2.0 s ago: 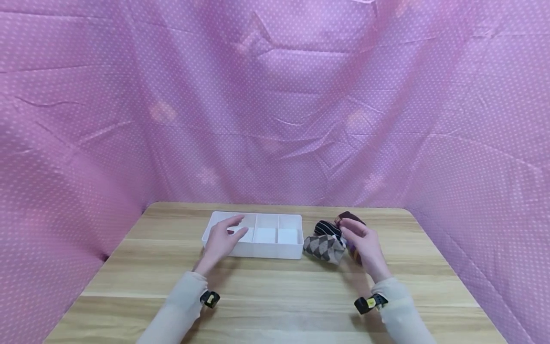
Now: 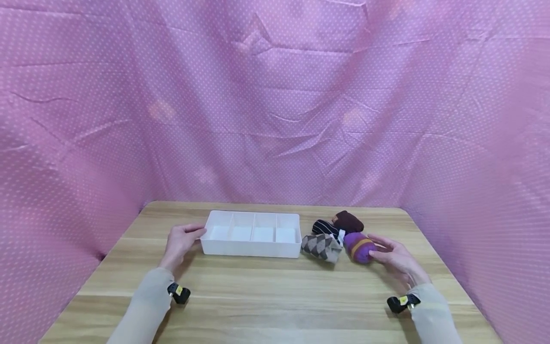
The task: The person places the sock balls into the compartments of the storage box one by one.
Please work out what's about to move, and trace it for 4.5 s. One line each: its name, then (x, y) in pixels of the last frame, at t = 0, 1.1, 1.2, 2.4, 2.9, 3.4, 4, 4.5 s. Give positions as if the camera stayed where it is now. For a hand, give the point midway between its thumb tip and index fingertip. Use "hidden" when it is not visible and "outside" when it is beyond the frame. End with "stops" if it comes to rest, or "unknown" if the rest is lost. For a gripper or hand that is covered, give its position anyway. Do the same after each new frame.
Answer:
purple sock ball with orange stripe: (360, 247) (361, 249) (362, 250) (360, 241) (347, 234) (335, 229) (319, 224) (310, 224)
right hand: (365, 244) (360, 245) (361, 245) (358, 238) (346, 231) (334, 226) (318, 219) (309, 218)

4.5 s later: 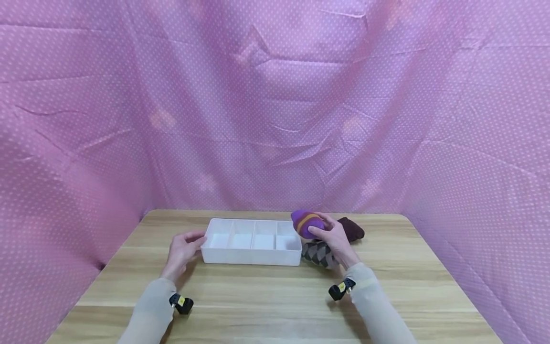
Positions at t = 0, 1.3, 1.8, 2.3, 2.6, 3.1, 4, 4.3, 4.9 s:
purple sock ball with orange stripe: (308, 225) (292, 230) (288, 237) stops
right hand: (307, 221) (286, 226) (282, 232) (282, 234) (283, 234) (285, 233) (293, 229) (301, 229) (318, 232)

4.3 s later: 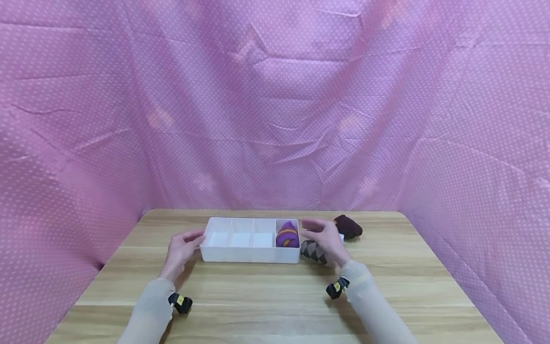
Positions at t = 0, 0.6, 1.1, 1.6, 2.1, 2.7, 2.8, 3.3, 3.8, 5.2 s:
gray-brown argyle sock ball: (315, 252) (315, 252) (315, 252) (317, 249) (317, 253) (316, 256) (315, 256) (317, 252) (316, 236) (286, 223)
right hand: (298, 226) (316, 229) (320, 239) (317, 244) (315, 249) (310, 251) (310, 251) (314, 247) (320, 232) (288, 218)

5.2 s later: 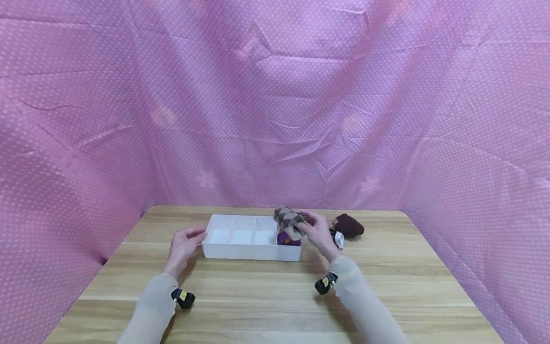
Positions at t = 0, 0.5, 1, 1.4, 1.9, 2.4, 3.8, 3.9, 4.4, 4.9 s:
gray-brown argyle sock ball: (290, 223) (280, 222) (273, 225) (267, 228) stops
right hand: (291, 217) (280, 218) (271, 219) (263, 221) (262, 225) (261, 230) (272, 219) (276, 218) (298, 219) (315, 223)

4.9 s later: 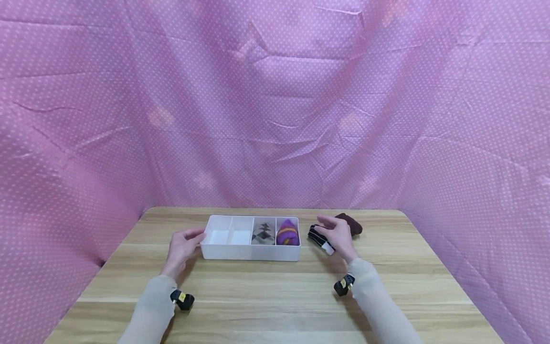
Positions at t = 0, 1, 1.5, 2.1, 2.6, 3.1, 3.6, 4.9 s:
black sock ball with white stripes: (321, 239) (319, 234) (318, 234) (317, 237) (315, 232) (308, 225) (297, 218) (252, 220)
right hand: (313, 222) (313, 230) (313, 231) (314, 232) (313, 226) (307, 216) (297, 207) (253, 209)

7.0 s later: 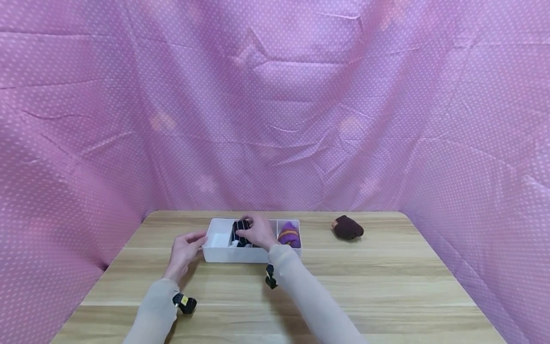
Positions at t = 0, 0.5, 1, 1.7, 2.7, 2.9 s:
right hand: (235, 225) (236, 229) (238, 230) (241, 228) (257, 219) (265, 219)

